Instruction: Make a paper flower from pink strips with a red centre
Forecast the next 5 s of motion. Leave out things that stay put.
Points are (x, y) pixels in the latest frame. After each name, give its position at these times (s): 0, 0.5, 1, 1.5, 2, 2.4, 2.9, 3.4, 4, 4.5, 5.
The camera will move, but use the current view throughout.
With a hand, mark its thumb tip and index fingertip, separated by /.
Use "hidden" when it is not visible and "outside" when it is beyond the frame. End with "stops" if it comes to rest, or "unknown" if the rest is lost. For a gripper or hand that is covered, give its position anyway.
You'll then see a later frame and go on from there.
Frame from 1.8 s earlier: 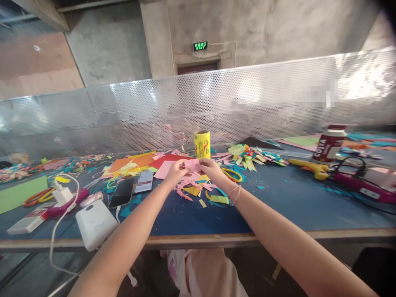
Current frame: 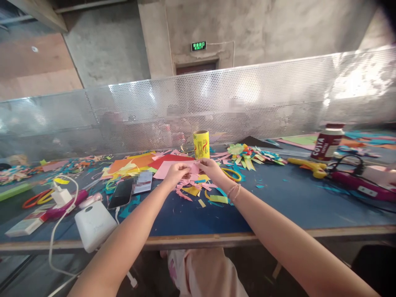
left hand: (192, 169)/(190, 170) (191, 166)/(188, 170) (189, 165)/(187, 165) (193, 168)/(193, 164) (194, 166)/(194, 165) (188, 162)/(191, 164) (190, 166)/(190, 163) (189, 165)/(189, 163) (188, 166)/(187, 164) (185, 164)/(184, 162) (186, 161)/(184, 162)

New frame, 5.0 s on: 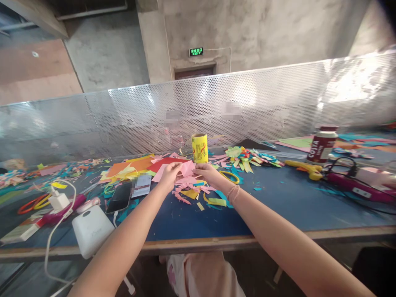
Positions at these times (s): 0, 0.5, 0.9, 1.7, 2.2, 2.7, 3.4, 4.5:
right hand: (191, 171)/(193, 172) (193, 168)/(192, 166) (191, 170)/(191, 166) (193, 168)/(192, 166) (193, 169)/(194, 164) (194, 169)/(193, 164) (193, 170)/(197, 163) (194, 168)/(191, 166)

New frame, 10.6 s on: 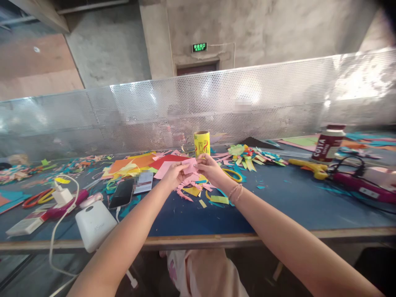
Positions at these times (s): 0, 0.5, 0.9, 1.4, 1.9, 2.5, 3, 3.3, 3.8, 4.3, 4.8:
right hand: (195, 166)/(199, 161) (194, 168)/(198, 165) (196, 166)/(198, 165) (197, 165)/(196, 164) (196, 163)/(195, 163) (193, 167)/(194, 168) (194, 165)/(196, 164) stops

